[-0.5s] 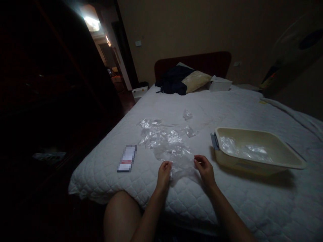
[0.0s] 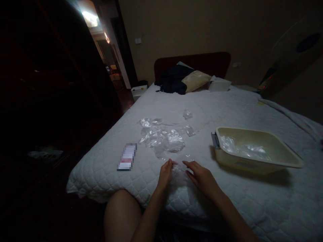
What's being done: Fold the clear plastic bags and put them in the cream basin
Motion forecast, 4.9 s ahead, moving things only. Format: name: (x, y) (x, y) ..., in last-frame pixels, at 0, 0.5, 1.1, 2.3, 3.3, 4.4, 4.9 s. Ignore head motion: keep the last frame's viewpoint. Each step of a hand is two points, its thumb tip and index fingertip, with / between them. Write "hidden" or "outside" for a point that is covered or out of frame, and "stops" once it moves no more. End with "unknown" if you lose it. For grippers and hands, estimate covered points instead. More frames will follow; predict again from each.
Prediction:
left hand: (172, 159)/(177, 164) (177, 165)/(179, 166) (172, 161)/(172, 161) (177, 163)/(176, 162) (173, 163)/(171, 163) (165, 157)/(162, 157) (166, 157)/(163, 157)
right hand: (188, 171)/(183, 164) (185, 170)/(184, 172) (193, 161)/(195, 164) (190, 161)/(191, 157) (198, 158)/(196, 158) (200, 164)/(201, 159) (188, 170)/(188, 168)

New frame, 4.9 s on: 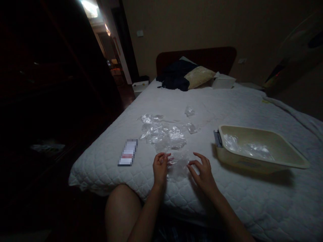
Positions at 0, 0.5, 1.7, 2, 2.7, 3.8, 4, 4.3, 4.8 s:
clear plastic bag: (179, 167) (179, 170) (186, 177) (187, 174) (183, 181) (181, 187) (181, 182) (181, 180) (191, 188)
left hand: (167, 154)/(164, 154) (165, 154)/(162, 154) (177, 163)/(175, 163) (166, 157)/(167, 158) (182, 166)/(177, 167) (172, 157)/(175, 160) (173, 157)/(175, 161) (170, 156)/(172, 159) (166, 154)/(176, 162)
right hand: (188, 167)/(188, 166) (191, 163)/(192, 164) (198, 159)/(199, 161) (207, 155)/(208, 155) (195, 158)/(193, 156) (194, 158)/(192, 159) (197, 157)/(196, 158) (200, 156)/(198, 154) (194, 165)/(192, 164)

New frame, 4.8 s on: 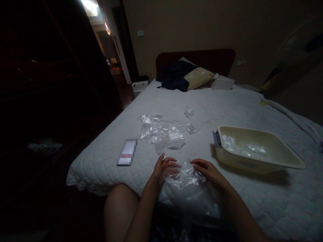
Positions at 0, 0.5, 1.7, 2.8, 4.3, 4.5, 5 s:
clear plastic bag: (191, 188) (191, 196) (191, 196) (195, 192) (187, 175) (186, 174) (184, 172)
left hand: (166, 154)/(176, 162) (184, 169)/(183, 169) (185, 167)/(184, 169) (182, 171)/(180, 170) (174, 161)/(174, 164) (173, 161)/(173, 164) (171, 161)/(172, 163)
right hand: (193, 165)/(191, 164) (187, 172)/(186, 167) (186, 167)/(186, 169) (200, 154)/(198, 158) (198, 146)/(197, 148) (200, 145)/(197, 149) (206, 160)/(205, 154)

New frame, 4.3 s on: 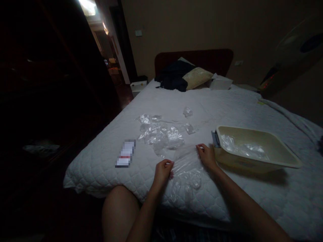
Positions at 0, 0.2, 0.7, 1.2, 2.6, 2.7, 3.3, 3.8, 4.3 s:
left hand: (173, 161)/(172, 164) (172, 161)/(172, 165) (170, 162)/(171, 164) (185, 163)/(185, 156) (187, 167)/(185, 156) (186, 163)/(184, 155) (169, 148)/(169, 147) (165, 144)/(168, 139) (167, 147)/(170, 146)
right hand: (197, 146)/(196, 148) (198, 145)/(196, 149) (205, 160)/(204, 154) (195, 186)/(191, 181) (214, 199)/(207, 193) (215, 200)/(208, 194) (214, 173)/(211, 172) (210, 166)/(209, 164) (211, 165)/(211, 164)

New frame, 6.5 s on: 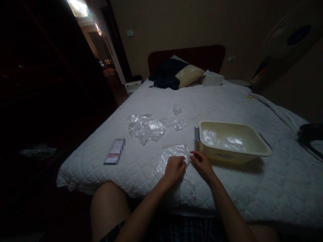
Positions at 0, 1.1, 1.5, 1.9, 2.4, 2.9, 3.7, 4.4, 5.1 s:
left hand: (184, 163)/(186, 160) (177, 156)/(178, 158) (175, 153)/(175, 155) (160, 154)/(162, 157) (148, 156)/(149, 159) (150, 161)/(152, 160) (158, 165)/(157, 167) stops
right hand: (191, 156)/(190, 152) (188, 157)/(187, 158) (186, 156)/(185, 156) (185, 155)/(183, 154) (152, 191)/(153, 186) (155, 180)/(154, 180) (169, 163)/(168, 162) (177, 159)/(177, 157) (195, 155)/(197, 158)

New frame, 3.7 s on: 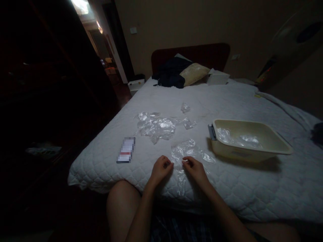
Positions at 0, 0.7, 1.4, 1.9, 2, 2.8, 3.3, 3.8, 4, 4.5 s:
clear plastic bag: (188, 164) (188, 164) (190, 166) (189, 164) (189, 165) (189, 166) (190, 165) (191, 168) stops
left hand: (172, 164)/(171, 166) (174, 164)/(172, 166) (173, 163)/(172, 167) (172, 163)/(171, 167) (172, 162)/(171, 167) (166, 156)/(166, 156) (173, 152)/(172, 153) (174, 154)/(174, 153) (173, 154)/(173, 153) (171, 155)/(173, 154)
right hand: (184, 162)/(182, 161) (192, 158)/(191, 155) (210, 153)/(211, 157) (201, 149)/(199, 151) (199, 150)/(198, 151) (203, 148)/(202, 148) (198, 146)/(196, 146) (198, 149)/(199, 148) (198, 149)/(199, 149) (200, 149)/(198, 149)

